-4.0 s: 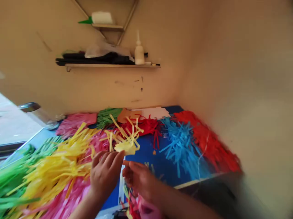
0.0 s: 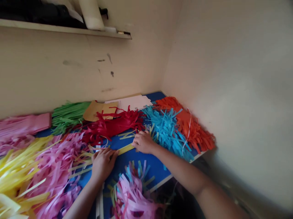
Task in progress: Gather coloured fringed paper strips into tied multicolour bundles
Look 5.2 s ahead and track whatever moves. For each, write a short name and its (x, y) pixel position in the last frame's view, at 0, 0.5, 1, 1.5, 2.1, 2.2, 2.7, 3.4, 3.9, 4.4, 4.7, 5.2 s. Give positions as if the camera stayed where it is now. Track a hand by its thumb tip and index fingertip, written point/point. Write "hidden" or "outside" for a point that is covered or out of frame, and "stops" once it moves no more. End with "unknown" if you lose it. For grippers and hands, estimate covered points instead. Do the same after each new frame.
yellow fringed paper sheet: (125, 149) (126, 149) (125, 148) (123, 149) (127, 152) (127, 152) (126, 148) (125, 152) (127, 151) (123, 153) (120, 167) (109, 192)
left hand: (117, 151)/(117, 155) (117, 151)/(116, 157) (117, 153)/(123, 153) (119, 152)/(123, 153) (117, 155)/(117, 157) (118, 154)/(116, 157) (122, 154)/(125, 153) (116, 158)/(117, 158) (118, 155)/(121, 154) (115, 154)/(122, 154) (105, 169)/(113, 165) (98, 186)/(104, 179)
right hand: (132, 144)/(134, 145) (133, 144)/(135, 145) (130, 151)/(132, 150) (128, 148)/(128, 147) (134, 147)/(136, 147) (134, 147)/(136, 147) (131, 148)/(132, 149) (134, 149)/(135, 148) (133, 146)/(133, 148) (125, 152)/(127, 151) (106, 167)/(114, 169) (95, 180)/(101, 174)

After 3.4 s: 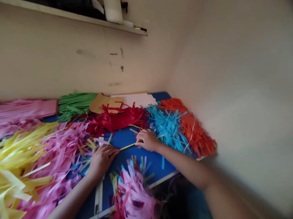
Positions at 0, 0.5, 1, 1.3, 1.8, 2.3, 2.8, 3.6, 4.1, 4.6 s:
yellow fringed paper sheet: (127, 147) (129, 145) (126, 147) (126, 159) (114, 180) (116, 180) (117, 180) (131, 181) (132, 178) (132, 177)
left hand: (118, 150)/(118, 151) (120, 148)/(123, 147) (119, 147)/(125, 147) (111, 159)/(119, 156) (105, 174)/(110, 168) unknown
right hand: (136, 144)/(137, 143) (135, 142)/(135, 143) (128, 146)/(129, 145) (114, 157)/(119, 160) (103, 168)/(107, 163) (119, 131)/(119, 131) (121, 167)/(123, 162) (136, 173)/(137, 169) (138, 174)/(137, 167) (138, 171)/(138, 173)

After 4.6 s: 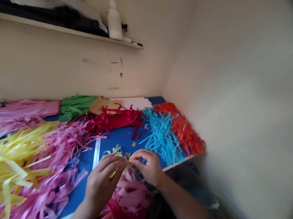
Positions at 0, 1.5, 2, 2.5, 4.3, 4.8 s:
yellow fringed paper sheet: (124, 165) hidden (135, 178) (125, 182) (126, 192) (119, 181)
thin white string: (180, 140) (182, 141) (145, 148) (148, 150) hidden hidden
right hand: (129, 161)/(129, 163) (192, 124)/(188, 124) (150, 133)/(148, 137) (151, 133)/(149, 136) unknown

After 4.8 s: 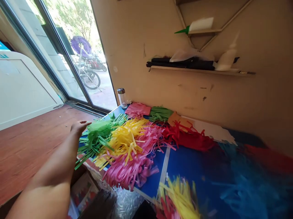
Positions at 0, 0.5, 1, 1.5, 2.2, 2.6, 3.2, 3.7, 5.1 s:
light green fringed paper sheet: (98, 127) (145, 112) (206, 159) (210, 174) (181, 165) (184, 148) (203, 143) (180, 155) (196, 166)
left hand: (91, 116)/(89, 116) (139, 123)/(136, 122) (189, 148)/(185, 138) (196, 161)/(189, 156) (169, 146)/(163, 145) (183, 138)/(176, 139) (190, 143)/(193, 133) (162, 158)/(173, 146) (187, 159)/(182, 160)

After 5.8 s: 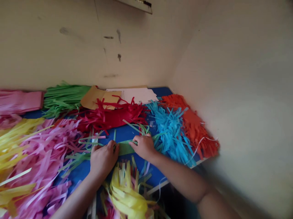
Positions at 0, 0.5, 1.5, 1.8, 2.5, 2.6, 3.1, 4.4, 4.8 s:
left hand: (118, 144)/(114, 147) (118, 149)/(122, 149) (122, 151)/(124, 151) (114, 150)/(114, 151) (113, 147)/(116, 144) (112, 149)/(119, 147) (117, 147)/(119, 150) (118, 147)/(119, 147) (112, 151)/(118, 149)
right hand: (129, 142)/(133, 143) (130, 156)/(128, 152) (131, 148)/(129, 147) (132, 141)/(133, 141) (134, 135)/(134, 134) (133, 139)/(133, 139) (125, 146)/(126, 142) (128, 140)/(131, 141) (130, 143)/(129, 144)

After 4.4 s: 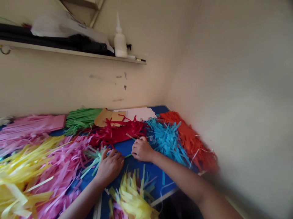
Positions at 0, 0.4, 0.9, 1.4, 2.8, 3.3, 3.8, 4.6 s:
light green fringed paper sheet: (128, 156) (128, 157) (128, 157) (129, 157) (129, 185) (113, 173) (136, 185) (133, 190)
left hand: (123, 157)/(124, 159) (117, 162)/(123, 160) (118, 161)/(118, 162) (120, 161)/(128, 160) (114, 184)/(116, 178) (104, 171)/(105, 167) (138, 178)/(136, 177) (143, 192)/(141, 188)
right hand: (132, 152)/(134, 154) (133, 155)/(132, 156) (137, 154)/(138, 154) (134, 156)/(133, 154) (137, 159)/(136, 159) (154, 141)/(151, 142) (140, 179)/(140, 176) (140, 189)/(141, 187)

